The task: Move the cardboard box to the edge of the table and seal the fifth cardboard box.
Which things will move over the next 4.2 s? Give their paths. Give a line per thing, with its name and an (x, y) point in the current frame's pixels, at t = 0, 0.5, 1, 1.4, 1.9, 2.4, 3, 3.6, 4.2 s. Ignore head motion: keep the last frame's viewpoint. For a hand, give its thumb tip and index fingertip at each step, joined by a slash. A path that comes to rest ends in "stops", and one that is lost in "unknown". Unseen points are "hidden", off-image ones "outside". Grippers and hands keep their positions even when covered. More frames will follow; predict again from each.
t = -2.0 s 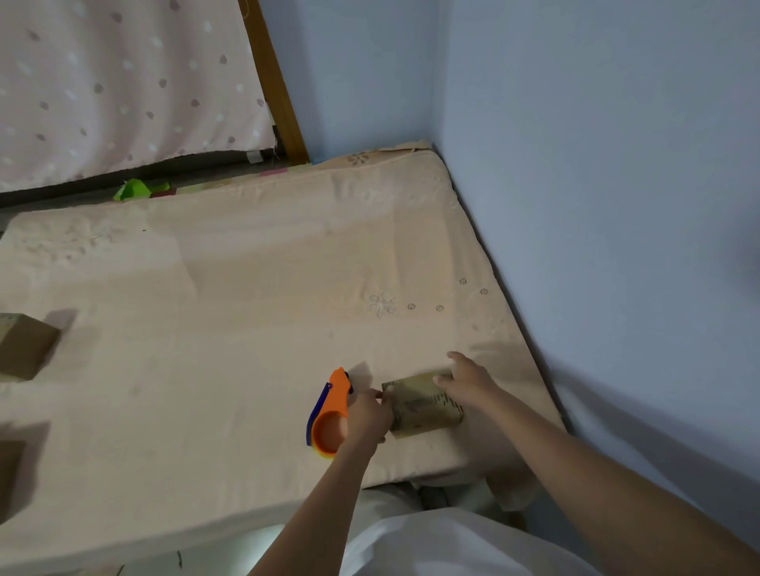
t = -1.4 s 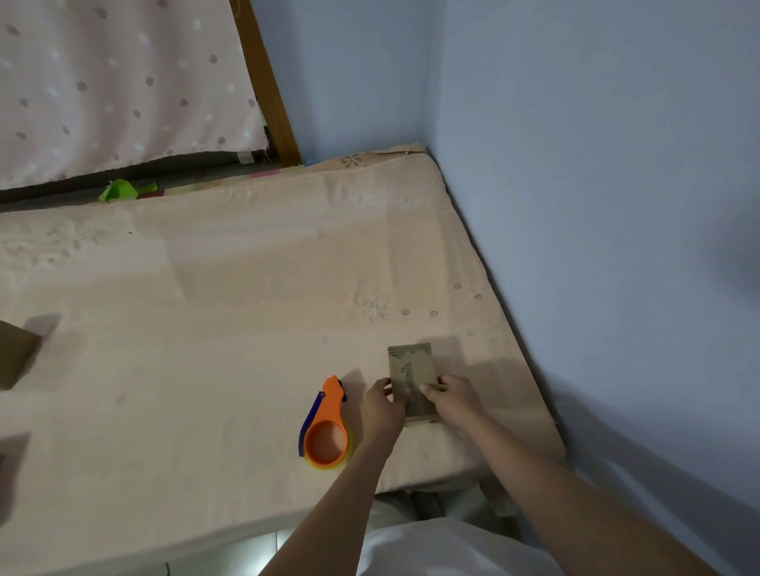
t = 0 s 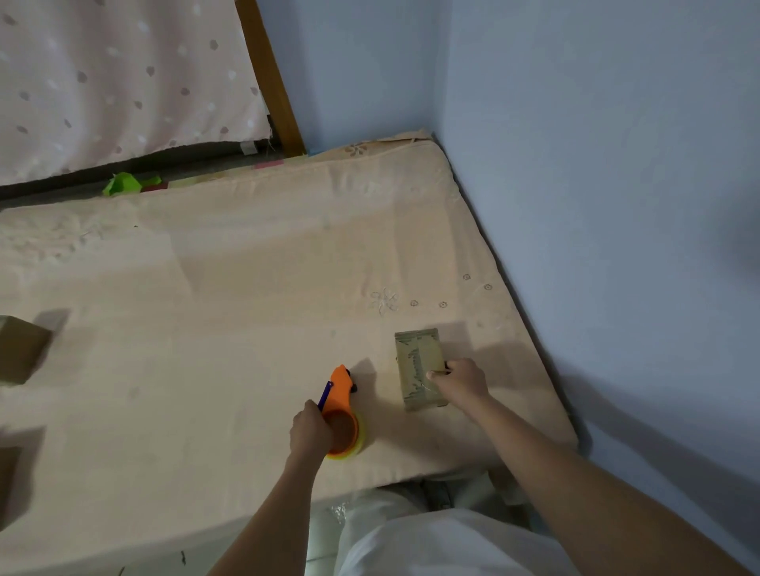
orange and blue tape dispenser: (341, 413) (366, 369) (373, 373) (377, 378) (394, 384) (391, 391) (381, 401) stops
left hand: (317, 424)/(318, 417) (351, 386)/(349, 359) (357, 389)/(353, 359) (360, 388)/(355, 360) (380, 393)/(370, 365) (375, 401)/(365, 377) (360, 415)/(354, 387) (357, 416)/(356, 384) (357, 422)/(357, 380)
right hand: (431, 373)/(432, 375) (436, 338)/(432, 347) (400, 350)/(402, 354) (411, 369)/(413, 363) (434, 375)/(434, 376) (451, 382)/(452, 383) (453, 383)/(461, 388) (450, 387)/(455, 393) (460, 399)/(462, 398)

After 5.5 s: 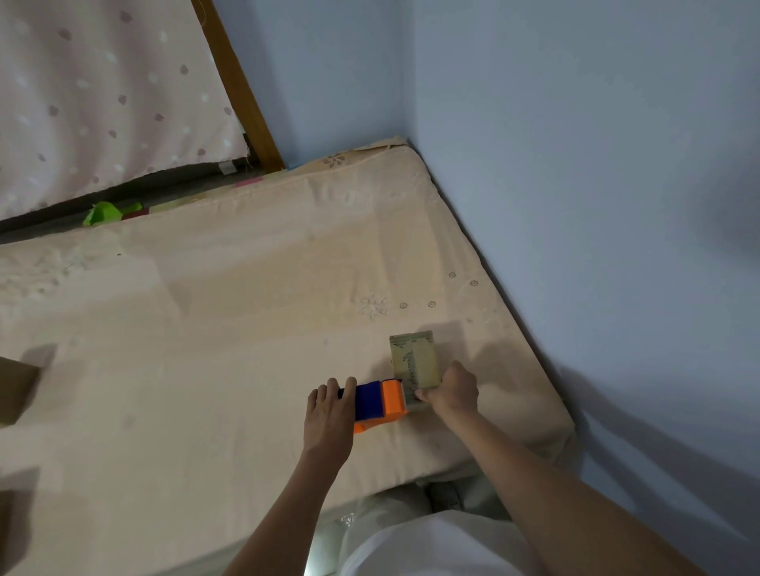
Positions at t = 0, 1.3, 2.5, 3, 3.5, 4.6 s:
orange and blue tape dispenser: (375, 403) (345, 405) (337, 417) stops
left hand: (350, 419)/(351, 382) (343, 420)/(363, 375) (403, 405)/(404, 407) (402, 404)/(403, 408) (402, 406)/(398, 413) (371, 357)/(386, 361)
right hand: (414, 391)/(440, 377) (411, 394)/(433, 379) (413, 392)/(442, 378) (412, 394)/(441, 379) (412, 393)/(439, 376) (442, 344)/(430, 351)

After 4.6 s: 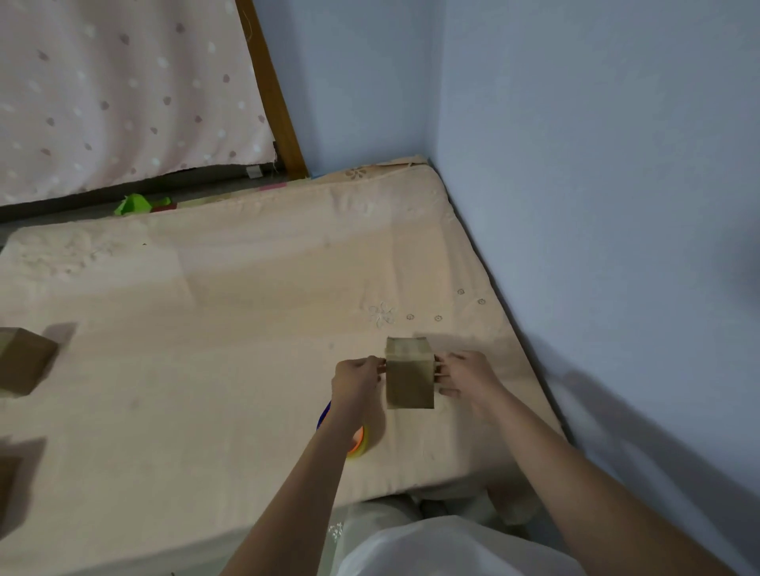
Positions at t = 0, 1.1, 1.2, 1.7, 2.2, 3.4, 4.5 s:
small brown cardboard box: (410, 373) (414, 409) stops
left hand: (374, 361)/(389, 367) (386, 383)/(389, 384) (385, 382)/(389, 382) (392, 380)/(389, 385) (384, 373)/(390, 385) (402, 373)/(390, 385) (383, 374)/(388, 382)
right hand: (445, 355)/(432, 361) (425, 378)/(428, 387) (424, 376)/(426, 386) (426, 372)/(428, 387) (431, 364)/(430, 382) (417, 371)/(431, 384) (428, 372)/(432, 389)

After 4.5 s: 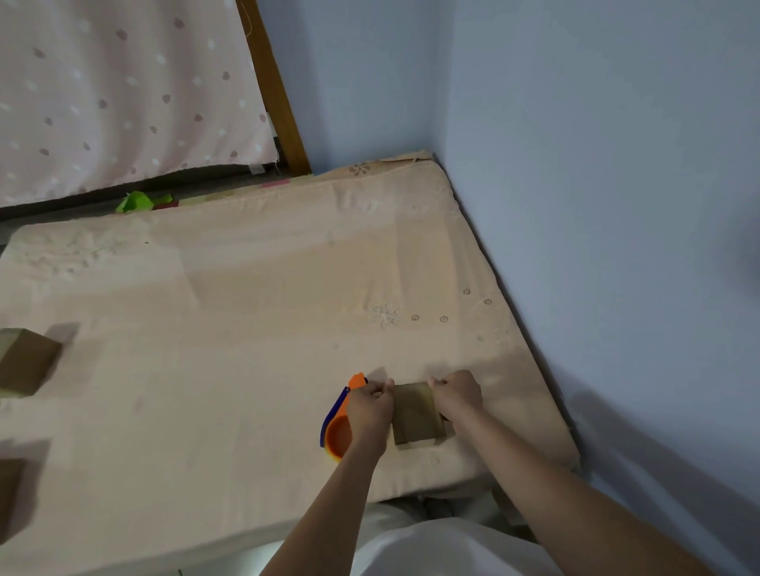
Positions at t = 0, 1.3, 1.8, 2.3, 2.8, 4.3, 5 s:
small brown cardboard box: (417, 414) (417, 372) (425, 375) (434, 383) (430, 395) (423, 380) (424, 386)
orange and blue tape dispenser: (340, 418) (340, 418) (340, 418) (340, 418) (340, 418) (354, 397) (390, 383)
left hand: (388, 378)/(393, 387) (414, 396)/(399, 368) (408, 360)/(399, 330) (405, 384)/(399, 386) (417, 395)/(404, 390) (335, 412)/(334, 401) (368, 386)/(366, 360)
right hand: (433, 376)/(438, 394) (443, 379)/(432, 373) (428, 389)/(433, 399) (445, 364)/(447, 364) (442, 377)/(452, 373) (433, 383)/(438, 378) (413, 361)/(418, 368)

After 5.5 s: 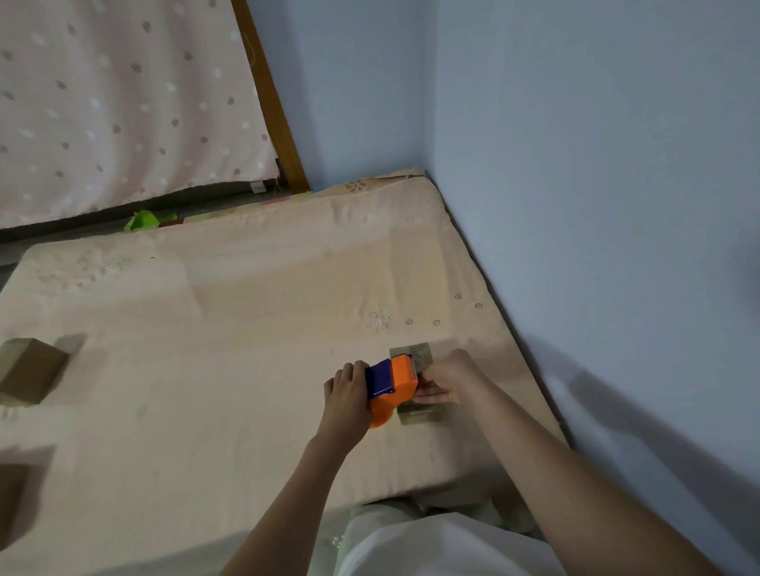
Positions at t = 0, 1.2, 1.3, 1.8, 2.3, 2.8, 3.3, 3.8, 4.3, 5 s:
orange and blue tape dispenser: (389, 386) (372, 412) (375, 414) (375, 412) (377, 411) (376, 412) (371, 409) (356, 411) (336, 411) (335, 411)
left hand: (378, 396)/(368, 368) (349, 441)/(349, 406) (349, 443)/(349, 407) (352, 437)/(355, 403) (356, 434)/(356, 397) (350, 433)/(356, 394) (343, 431)/(352, 389) (327, 433)/(340, 391) (320, 425)/(322, 395) (384, 403)/(383, 396)
right hand: (423, 381)/(423, 373) (445, 400)/(448, 404) (446, 401)/(448, 406) (445, 400)/(448, 406) (444, 397)/(448, 408) (413, 390)/(432, 394) (413, 399)/(436, 393) stops

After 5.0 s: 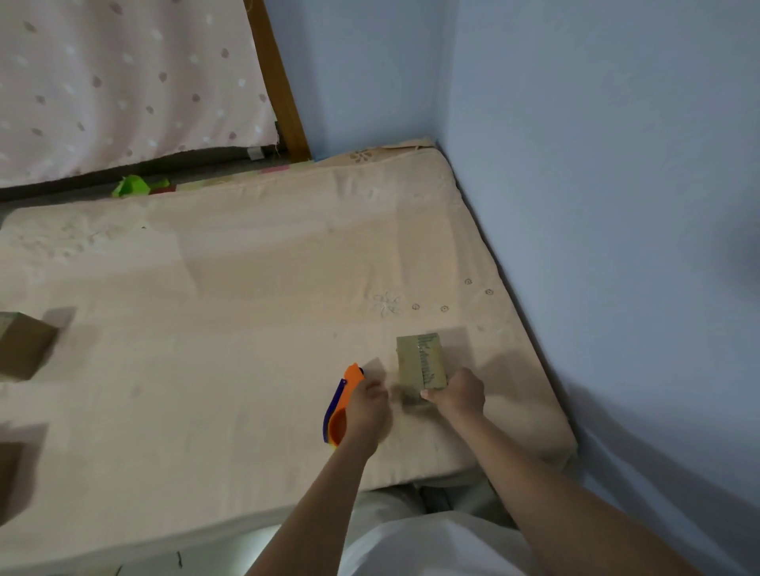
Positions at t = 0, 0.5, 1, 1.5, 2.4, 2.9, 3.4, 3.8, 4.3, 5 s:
small brown cardboard box: (422, 371) (422, 372) (422, 370) (421, 375) (417, 403) stops
left hand: (389, 395)/(388, 387) (408, 397)/(404, 396) (397, 395)/(401, 394) (380, 365)/(391, 355) (387, 374)/(390, 378) (391, 373)/(390, 378) (389, 386)/(389, 384) (403, 356)/(386, 376) (393, 374)/(391, 380) (388, 368)/(388, 382)
right hand: (418, 393)/(443, 385) (421, 392)/(445, 385) (421, 390)/(447, 386) (447, 342)/(440, 353) (427, 368)/(431, 376) (424, 365)/(424, 365) (428, 376)/(422, 367) (418, 356)/(430, 370) (429, 370)/(431, 388) (432, 366)/(426, 379)

